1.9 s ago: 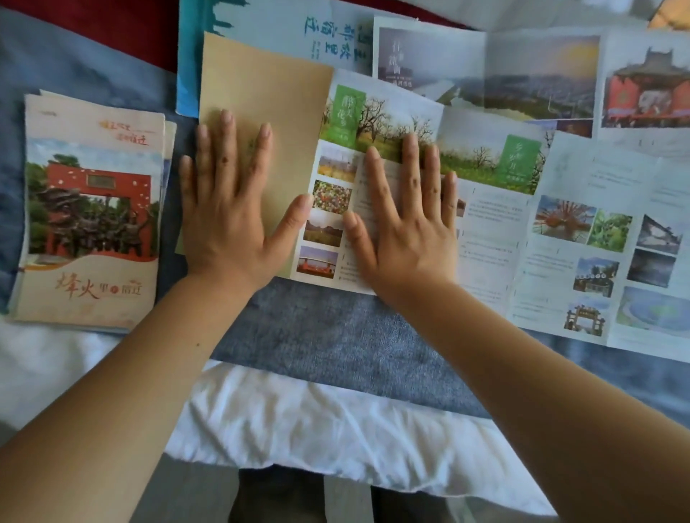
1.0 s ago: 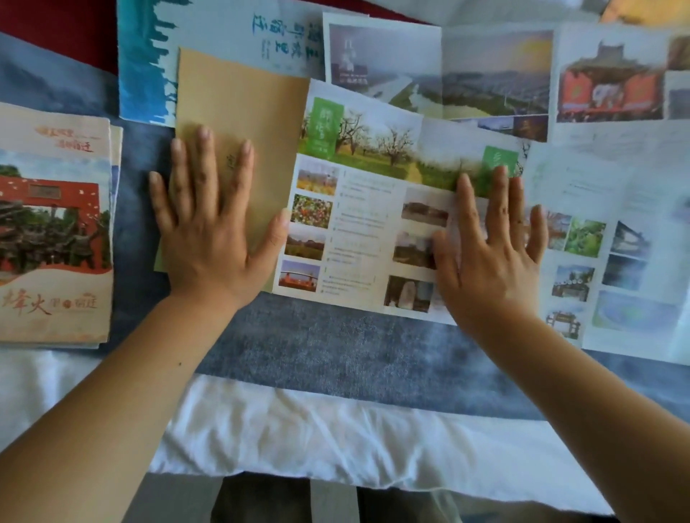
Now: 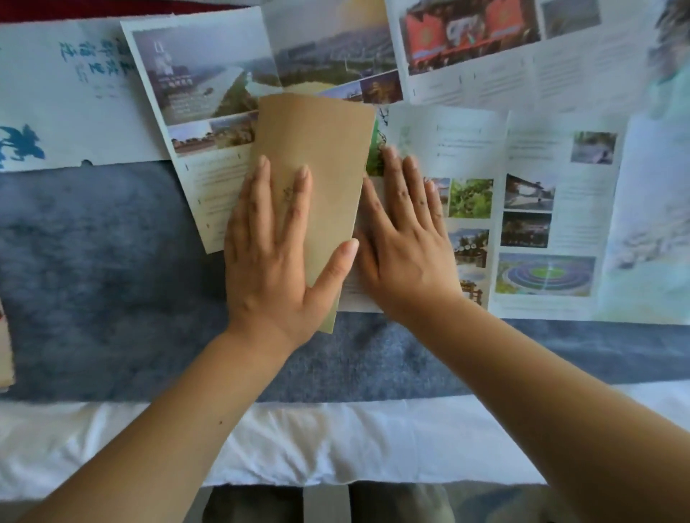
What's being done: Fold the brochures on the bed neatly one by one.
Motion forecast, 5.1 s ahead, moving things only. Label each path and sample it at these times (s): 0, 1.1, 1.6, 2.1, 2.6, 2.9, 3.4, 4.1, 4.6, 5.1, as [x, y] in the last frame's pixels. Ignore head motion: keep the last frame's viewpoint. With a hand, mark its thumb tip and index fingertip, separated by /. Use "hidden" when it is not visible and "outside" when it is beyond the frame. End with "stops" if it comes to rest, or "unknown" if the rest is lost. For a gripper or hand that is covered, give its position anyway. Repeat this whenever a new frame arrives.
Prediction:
blossom-cover brochure with tan back: [474, 216] [390, 202] [262, 194] [244, 195] [257, 193] [289, 195] [334, 199] [371, 196] [383, 198] [384, 201]
left hand: [346, 235]/[295, 170] [261, 233]/[238, 177] [129, 232]/[99, 177] [121, 236]/[59, 172] [124, 241]/[94, 171] [204, 245]/[136, 167] [267, 235]/[204, 163] [348, 237]/[295, 165] [384, 242]/[342, 179] [390, 245]/[343, 180]
right hand: [356, 225]/[371, 166] [328, 215]/[340, 160] [220, 213]/[213, 154] [290, 185]/[298, 125] [290, 186]/[297, 126] [290, 187]/[302, 135] [409, 222]/[430, 164] stops

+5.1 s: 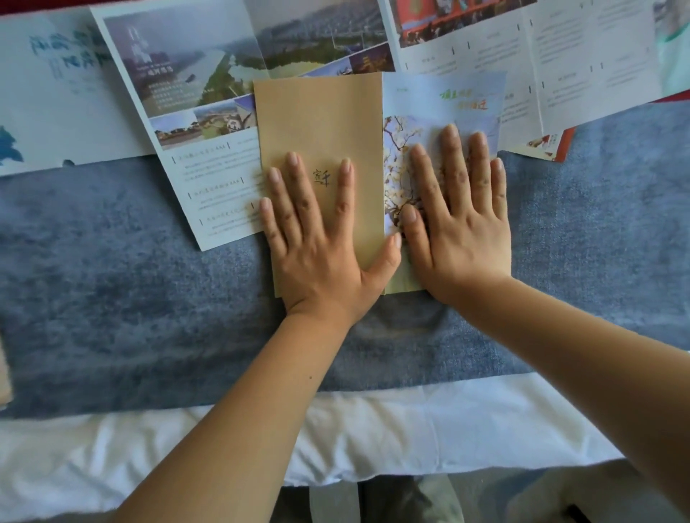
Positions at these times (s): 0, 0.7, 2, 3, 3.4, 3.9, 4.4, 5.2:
blossom-cover brochure with tan back: [383, 183] [304, 175] [160, 203] outside outside [18, 269] outside outside
horse-statue-cover brochure with city photos: [420, 43] [420, 43] [420, 43] [420, 43] [420, 43] [420, 43] [420, 43] [450, 69]
left hand: [392, 230]/[339, 165] [274, 235]/[277, 202] [141, 264]/[96, 216] outside outside outside outside [367, 135]/[319, 70]
right hand: [412, 202]/[428, 145] [293, 204]/[303, 142] [155, 257]/[134, 206] outside outside outside [25, 241]/outside [437, 161]/[458, 92]

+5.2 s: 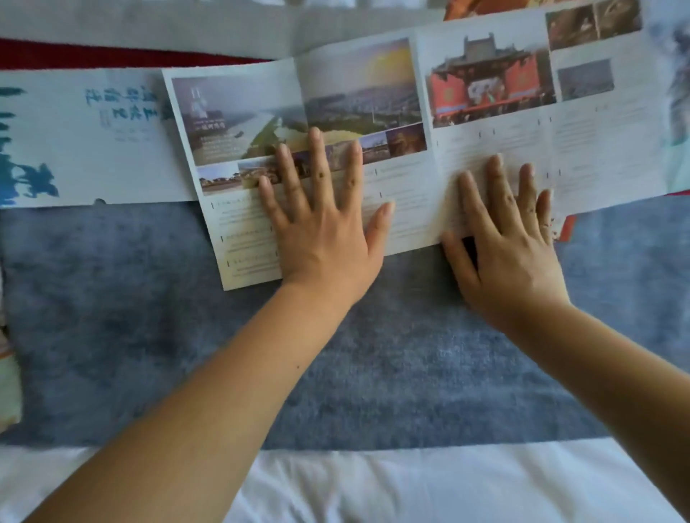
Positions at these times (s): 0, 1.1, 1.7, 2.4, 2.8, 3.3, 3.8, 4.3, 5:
horse-statue-cover brochure with city photos: [464, 135] [337, 257] [290, 247] [278, 249] [279, 250] [291, 244] [339, 236] [344, 234] [348, 236]
left hand: [386, 201]/[346, 139] [210, 343]/[175, 284] [86, 333]/[15, 296] [35, 342]/outside [46, 332]/outside [98, 337]/[31, 273] [192, 315]/[159, 264] [217, 309]/[167, 257] [173, 289]/[158, 266]
right hand: [449, 230]/[472, 170] [285, 327]/[294, 262] [203, 319]/[213, 249] [211, 312]/[215, 248] [210, 312]/[217, 246] [210, 313]/[216, 248] [248, 293]/[248, 236] [276, 291]/[277, 232] [354, 271]/[360, 212]

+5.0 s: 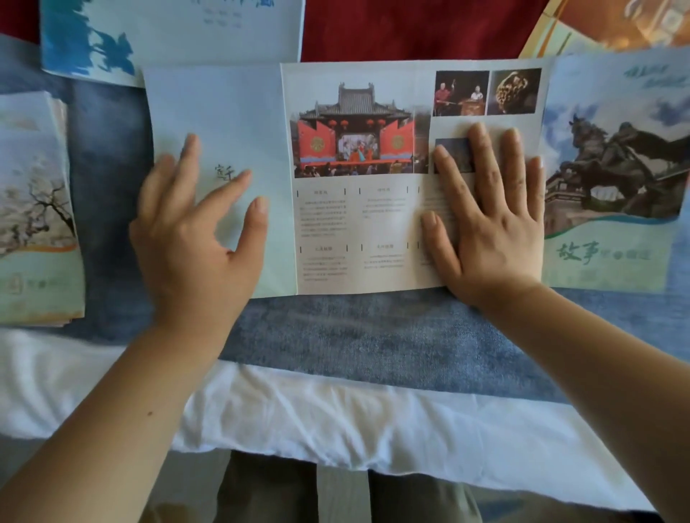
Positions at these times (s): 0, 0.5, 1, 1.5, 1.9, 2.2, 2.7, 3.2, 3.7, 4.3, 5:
horse-statue-cover brochure with city photos: [420, 178] [444, 175] [485, 177] [492, 178] [491, 172] [491, 171] [493, 174] [396, 174] [367, 174] [358, 174] [401, 178]
left hand: [252, 197]/[236, 173] [289, 223]/[273, 111] [345, 215]/[367, 94] [399, 223]/[437, 138] [446, 222]/[437, 139] [434, 221]/[448, 124] [356, 204]/[359, 92] [196, 211]/[171, 153] [238, 219]/[209, 160] [227, 169]/[168, 98] [315, 177]/[252, 93]
right hand: [433, 210]/[453, 145] [433, 209]/[453, 144] [432, 209]/[452, 144] [460, 198]/[483, 137] [487, 206]/[520, 143] [483, 206]/[519, 144] [435, 200]/[428, 128] [301, 205]/[316, 140] [354, 201]/[377, 131] [353, 209]/[376, 139] [343, 206]/[350, 145]

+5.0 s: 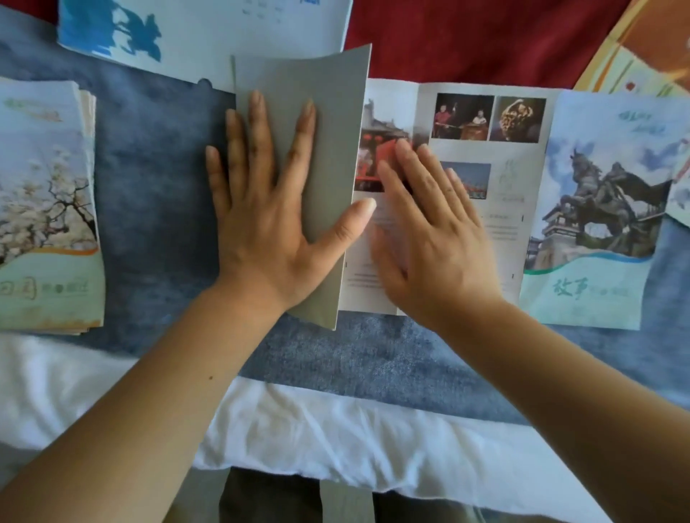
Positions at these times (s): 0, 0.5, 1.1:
horse-statue-cover brochure with city photos: [453, 199] [502, 200] [552, 205]
left hand: [368, 196]/[301, 100] [463, 212]/[401, 112] [546, 213]/[495, 128]
right hand: [384, 223]/[396, 159] [512, 229]/[552, 167] [583, 217]/[598, 162]

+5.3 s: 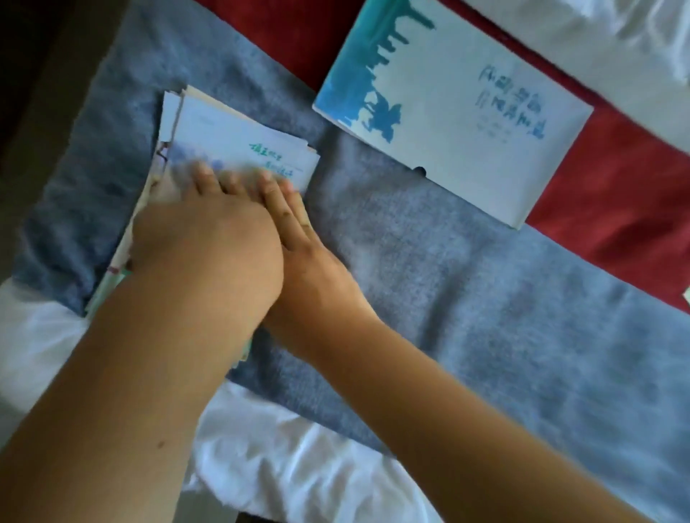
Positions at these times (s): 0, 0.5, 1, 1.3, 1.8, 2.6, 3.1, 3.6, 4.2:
blossom-cover brochure with tan back: [216, 216] [292, 267] stops
horse-statue-cover brochure with city photos: [221, 199] [297, 266] stops
red fire-safety leaflet: hidden outside outside outside [626, 230] [460, 297] [475, 303] [464, 310] [465, 264]
left hand: [240, 227]/[223, 160] [606, 325]/[597, 258] outside outside [684, 357]/outside [524, 342]/[506, 264] [496, 345]/[539, 296] [546, 348]/[528, 295] [529, 309]/[537, 252]
right hand: [262, 257]/[235, 190] [587, 353]/[601, 306] outside outside outside [569, 364]/[591, 315] [582, 352]/[578, 302] [582, 322]/[585, 281] [567, 318]/[593, 269]

